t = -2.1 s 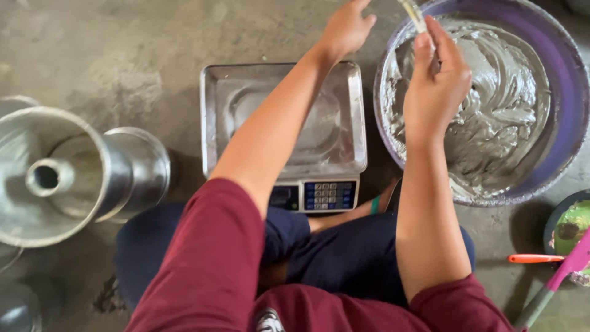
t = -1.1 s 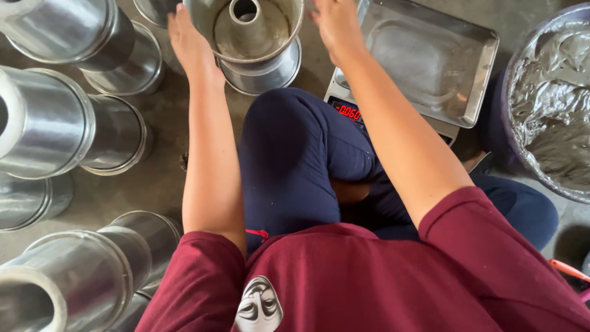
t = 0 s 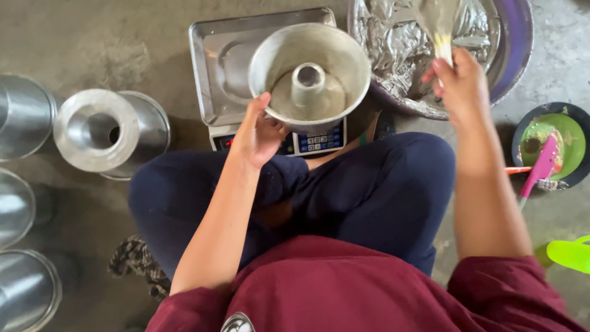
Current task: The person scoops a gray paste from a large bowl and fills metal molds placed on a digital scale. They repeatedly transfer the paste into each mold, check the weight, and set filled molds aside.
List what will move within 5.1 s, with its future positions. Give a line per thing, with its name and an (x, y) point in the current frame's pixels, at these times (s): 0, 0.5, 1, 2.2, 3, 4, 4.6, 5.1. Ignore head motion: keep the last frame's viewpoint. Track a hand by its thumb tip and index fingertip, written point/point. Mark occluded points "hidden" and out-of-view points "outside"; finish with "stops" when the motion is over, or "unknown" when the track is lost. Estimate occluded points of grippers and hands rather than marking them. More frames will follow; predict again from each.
paste-covered white spatula: (442, 39) (419, 85) (429, 93) (366, 54) (412, 82) (445, 20) (376, 35) (438, 102)
metal tube cake mold: (310, 78) (302, 69) (292, 66) (358, 91) (328, 82) (333, 76) (347, 78) (331, 79)
left hand: (262, 97)/(277, 91) (260, 87)/(271, 86) (252, 88)/(263, 87) (321, 104)/(310, 99) (280, 100)/(290, 97) (301, 104)/(301, 102) (319, 113)/(308, 103) (300, 115)/(298, 110)
right hand: (439, 63)/(437, 61) (448, 75)/(440, 77) (435, 94)/(438, 96) (413, 45)/(399, 46) (441, 82)/(434, 82) (444, 33)/(440, 33) (412, 34)/(411, 36) (454, 91)/(449, 89)

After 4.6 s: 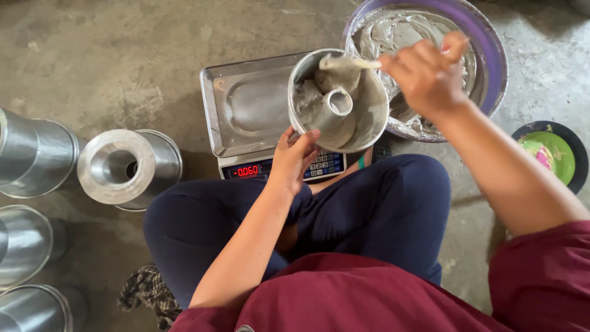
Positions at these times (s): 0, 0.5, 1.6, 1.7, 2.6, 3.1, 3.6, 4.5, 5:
paste-covered white spatula: (360, 64) (426, 120) (360, 61) (357, 58) (480, 64) (444, 124) (446, 127) (304, 111) (437, 61)
metal tube cake mold: (338, 101) (324, 103) (320, 101) (318, 101) (280, 97) stops
left hand: (314, 133)/(304, 125) (298, 136)/(296, 132) (307, 136)/(306, 131) (305, 137)/(304, 132) (253, 145)/(247, 140) (220, 138)/(213, 130) (219, 138)/(214, 130) (223, 144)/(218, 136) (219, 142)/(213, 133)
right hand: (390, 62)/(389, 63) (439, 109)/(434, 108) (385, 63)/(384, 62) (380, 63)/(377, 61) (471, 96)/(473, 83) (461, 129)/(460, 133) (464, 133)/(460, 131) (321, 113)/(319, 107) (432, 84)/(431, 72)

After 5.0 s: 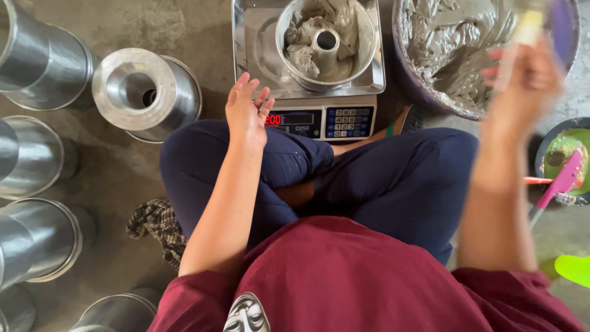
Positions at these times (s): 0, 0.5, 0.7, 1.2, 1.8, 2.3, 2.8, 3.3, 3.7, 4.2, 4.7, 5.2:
paste-covered white spatula: (529, 24) (492, 107) (493, 107) (336, 58) (458, 45) (469, 92) (325, 58) (331, 47) outside (312, 1) (311, 10) (304, 5)
metal tube cake mold: (325, 41) (325, 41) (325, 41) (325, 41) (325, 41) (325, 41) (328, 44) (335, 46) (323, 44) (320, 46) (314, 47) (298, 37)
left hand: (254, 83)/(248, 74) (255, 85)/(249, 75) (254, 87)/(247, 77) (299, 81)/(295, 74) (288, 88)/(283, 80) (266, 78)/(262, 69) (298, 72)/(290, 64) (291, 49)/(294, 45) (297, 81)/(288, 74) (284, 64)/(280, 57) (275, 51)/(273, 51) (262, 48)/(255, 45)
right hand: (513, 51)/(516, 37) (514, 121)/(508, 115) (509, 115)/(503, 114) (357, 62)/(349, 58) (464, 49)/(445, 48) (485, 87)/(484, 89) (337, 46)/(337, 46) (337, 40)/(332, 37) outside (318, 3)/outside outside outside

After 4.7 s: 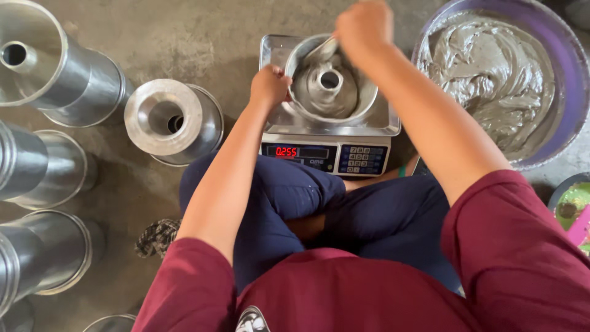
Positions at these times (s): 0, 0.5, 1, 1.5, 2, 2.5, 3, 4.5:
paste-covered white spatula: (329, 46) (322, 42) (358, 37) outside outside (298, 45) (244, 73) (503, 98)
metal tube cake mold: (330, 80) (315, 71) (301, 58) (205, 3) hidden hidden hidden hidden
metal tube cake mold: (170, 118) (170, 118) (170, 118) (170, 118) (170, 118) (170, 118) (149, 107) (404, 96)
left hand: (291, 80)/(289, 79) (278, 77)/(272, 73) (265, 72)/(262, 68) outside (407, 2)/outside (236, 110)/(217, 81) (202, 119)/(157, 86) (349, 103)/(353, 107)
right hand: (338, 36)/(342, 35) (336, 37)/(337, 35) (376, 40)/(377, 32) (438, 12)/outside outside (308, 64)/(314, 67) (257, 89)/(261, 91) (514, 107)/(508, 106)

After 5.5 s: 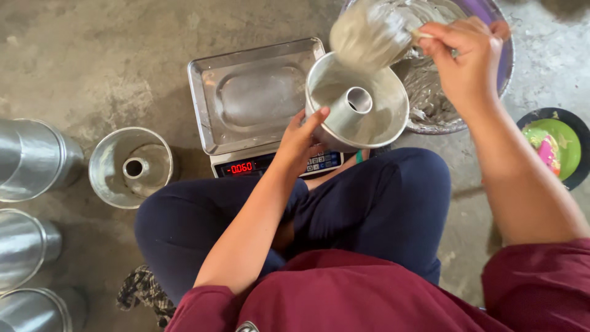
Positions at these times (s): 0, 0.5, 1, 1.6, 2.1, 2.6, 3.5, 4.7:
paste-covered white spatula: (410, 35) (395, 60) (462, 52) (418, 105) (440, 32) (397, 59) (422, 100) (364, 63)
metal tube cake mold: (357, 101) (365, 109) (348, 88) (324, 84) (356, 86) (369, 91) (319, 82) (306, 97)
left hand: (322, 110)/(315, 107) (340, 117)/(319, 105) (304, 104)/(313, 105) (282, 105)/(291, 105) (319, 111)/(321, 110) (343, 121)/(323, 110) (279, 113)/(286, 113) (285, 130)/(285, 125)
right hand: (429, 43)/(428, 35) (444, 56)/(431, 62) (470, 66)/(465, 60) (426, 107)/(428, 103) (453, 48)/(452, 40) (426, 61)/(424, 60) (430, 101)/(434, 98) (390, 71)/(378, 66)

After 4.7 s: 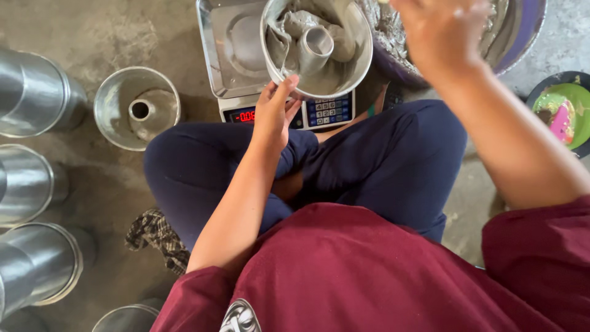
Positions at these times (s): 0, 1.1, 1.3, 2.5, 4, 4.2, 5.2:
paste-covered white spatula: (383, 3) (484, 57) (479, 68) (297, 59) (399, 35) (400, 21) (257, 30)
metal tube cake mold: (316, 43) (275, 30) stops
left hand: (291, 80)/(291, 77) (211, 77)/(206, 69) (210, 77)/(206, 69) (201, 84)/(199, 75) (220, 79)/(215, 71) (213, 83)/(209, 76) (254, 60)/(241, 43)
right hand: (410, 12)/(398, 7) (494, 85)/(488, 77) (492, 85)/(485, 82) (316, 62)/(311, 45) (418, 40)/(409, 29) (406, 30)/(406, 21) (264, 28)/(261, 13)

